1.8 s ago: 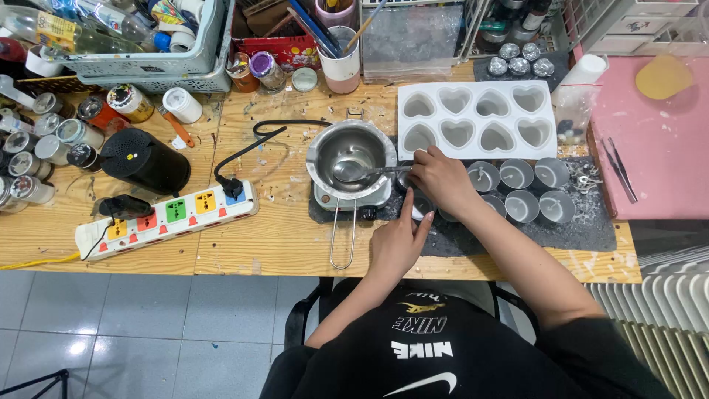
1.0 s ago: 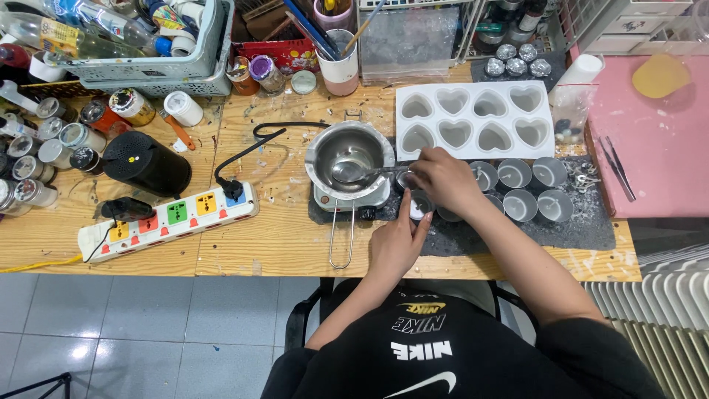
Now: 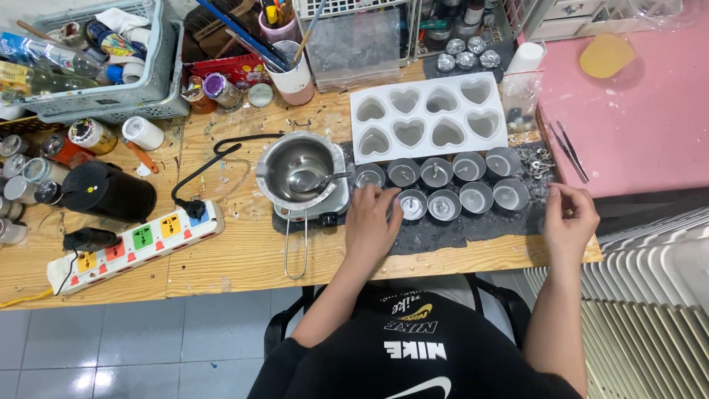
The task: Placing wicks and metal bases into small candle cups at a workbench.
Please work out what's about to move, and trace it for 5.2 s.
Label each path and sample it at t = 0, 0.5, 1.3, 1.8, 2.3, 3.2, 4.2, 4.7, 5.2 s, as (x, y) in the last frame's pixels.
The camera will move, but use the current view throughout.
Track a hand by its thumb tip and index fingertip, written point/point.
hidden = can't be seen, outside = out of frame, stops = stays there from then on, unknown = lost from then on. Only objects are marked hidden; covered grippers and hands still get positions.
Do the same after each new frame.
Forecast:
black metal tweezers: (569, 152) (569, 152) (569, 152) (569, 152) (569, 152) (569, 152) (588, 149) (540, 166) (487, 181)
left hand: (399, 203)/(397, 192) (418, 189)/(411, 184) (422, 182)/(413, 180) (406, 186)/(404, 169) (403, 190)/(401, 172) (402, 192)/(400, 172) (455, 166)/(461, 146) (465, 182)/(459, 147) (463, 185)/(459, 149)
right hand: (553, 188)/(552, 184) (545, 194)/(542, 192) (546, 195)/(543, 192) (546, 195)/(544, 192) (547, 194)/(544, 192) (547, 197)/(544, 193) (591, 160)/(597, 164) (553, 163)/(553, 163) (480, 182)/(487, 175)

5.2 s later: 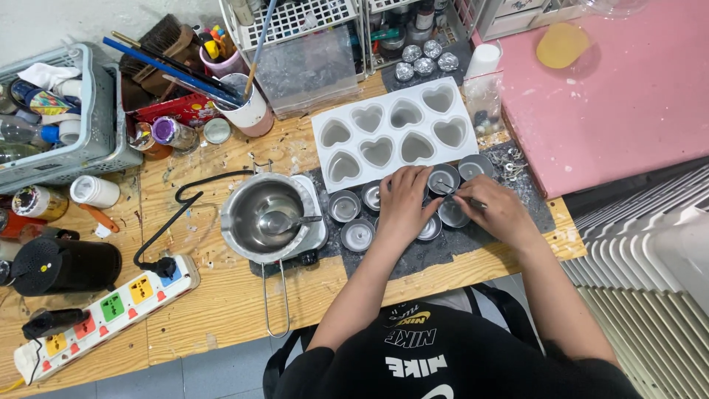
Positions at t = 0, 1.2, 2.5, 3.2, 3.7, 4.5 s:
black metal tweezers: (463, 197) (487, 174) (563, 164) (554, 161) (556, 160) (548, 158)
left hand: (440, 204)/(430, 168) (441, 204)/(428, 168) (412, 186)/(411, 177) (409, 194)/(410, 181) (410, 188)/(410, 178) (444, 199)/(450, 185)
right hand: (456, 201)/(462, 193) (473, 173)/(484, 168) (562, 169)/(572, 168) (554, 171)/(562, 173) (555, 169)/(562, 168) (526, 175)/(530, 171)

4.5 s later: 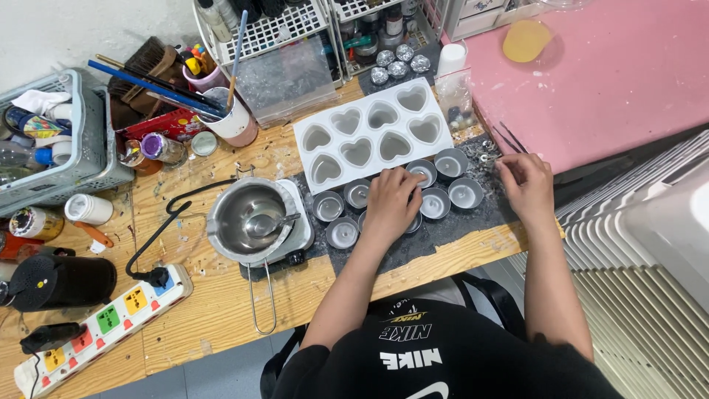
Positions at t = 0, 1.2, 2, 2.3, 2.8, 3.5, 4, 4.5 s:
small bunch of tabbed wicks: hidden (479, 190) (451, 191) (440, 187) (429, 184) (418, 183) stops
white wick with metal base: hidden hidden hidden (447, 190) (448, 186) (447, 174) (439, 163) (423, 127)
left hand: (418, 192)/(423, 179) (477, 194)/(480, 176) (449, 181)/(448, 179) (432, 170)/(438, 174) (423, 170)/(430, 177) (444, 184)/(447, 171) (435, 177)/(433, 163) (433, 181)/(429, 179)
right hand: (497, 166)/(501, 162) (483, 195)/(489, 190) (459, 194)/(464, 190) (452, 196)/(458, 193) (453, 189)/(456, 186) (461, 179)/(460, 172) (454, 166)/(452, 158) (430, 128)/(429, 123)

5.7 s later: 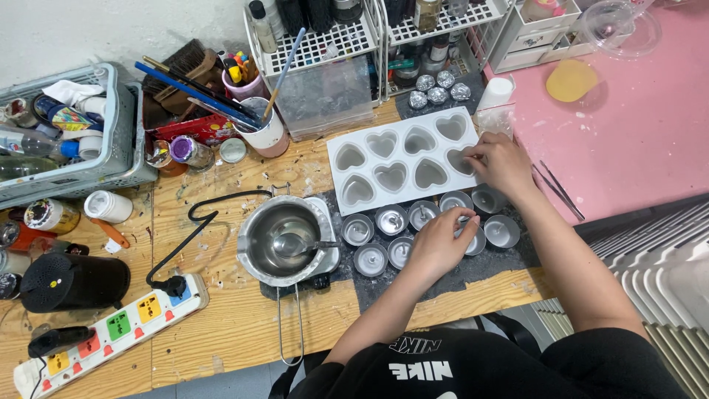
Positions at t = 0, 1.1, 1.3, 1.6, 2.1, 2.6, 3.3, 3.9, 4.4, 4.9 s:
small bunch of tabbed wicks: (462, 224) (447, 208) (444, 206) (439, 204) (452, 205) hidden hidden (413, 204) stops
white wick with metal base: hidden hidden hidden hidden (453, 194) (464, 188) (472, 185) (428, 174) stops
left hand: (479, 221)/(472, 217) (432, 189)/(461, 185) (432, 187)/(456, 176) (421, 186)/(453, 176) (441, 188)/(457, 179) (427, 185)/(447, 178) (442, 190)/(453, 188) (398, 191)/(410, 183) stops
right hand: (469, 163)/(470, 158) (493, 151)/(492, 150) (471, 188)/(470, 177) (442, 208)/(439, 197) (458, 196)/(457, 187) (466, 193)/(466, 187) (475, 189)/(476, 182) (433, 176)/(433, 170) stops

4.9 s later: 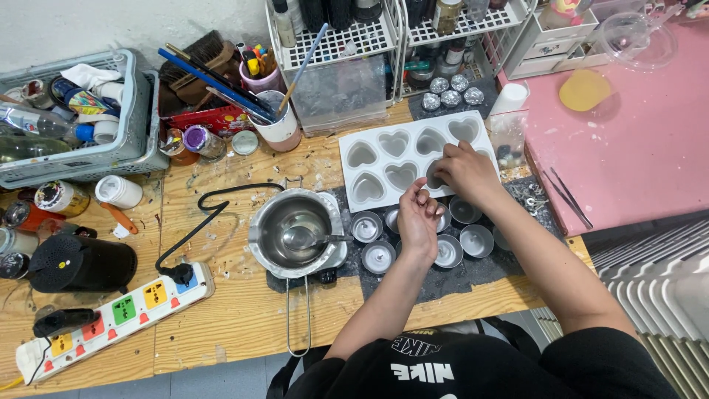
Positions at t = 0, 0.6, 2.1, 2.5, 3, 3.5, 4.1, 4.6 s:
white wick with metal base: hidden hidden (482, 192) (479, 193) (476, 192) (449, 181) (403, 181) (401, 180)
left hand: (411, 188)/(425, 182) (412, 189)/(423, 179) (475, 202)/(477, 186) (474, 200)/(473, 184) (470, 201)/(471, 188) (427, 211)/(420, 200) (418, 220)/(407, 202) (418, 219)/(404, 203)
right hand: (439, 178)/(439, 174) (441, 176)/(442, 167) (495, 198)/(501, 190) (491, 196)/(496, 189) (489, 196)/(494, 190) (449, 184)/(456, 179) (407, 184)/(408, 176) (406, 183)/(407, 175)

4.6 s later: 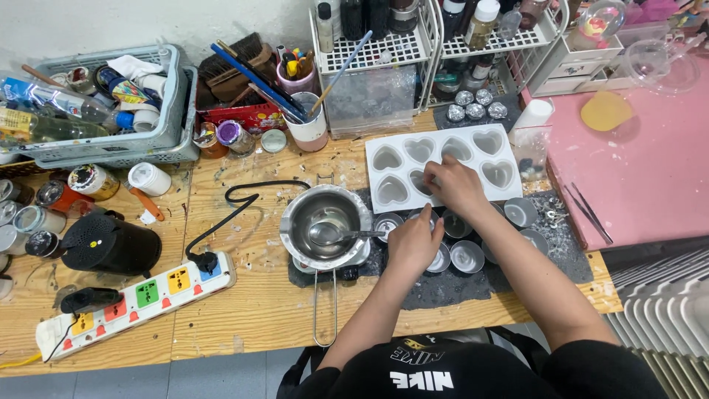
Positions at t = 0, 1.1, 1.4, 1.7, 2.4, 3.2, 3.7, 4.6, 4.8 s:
white wick with metal base: hidden hidden hidden hidden hidden hidden (565, 250) (504, 233) (491, 227)
left hand: (441, 221)/(427, 205) (443, 219)/(427, 203) (443, 218)/(427, 202) (440, 219)/(425, 203) (434, 207)/(426, 183) (451, 208)/(446, 186) (566, 266)/(579, 238) (495, 240)/(500, 227) (479, 236)/(483, 223)
right hand: (430, 186)/(431, 178) (428, 187)/(431, 178) (429, 186)/(432, 179) (430, 187)/(433, 179) (595, 235)/(604, 231) (568, 251)/(572, 246) (582, 254)/(571, 252) (513, 236)/(513, 232) (500, 230)/(500, 224)

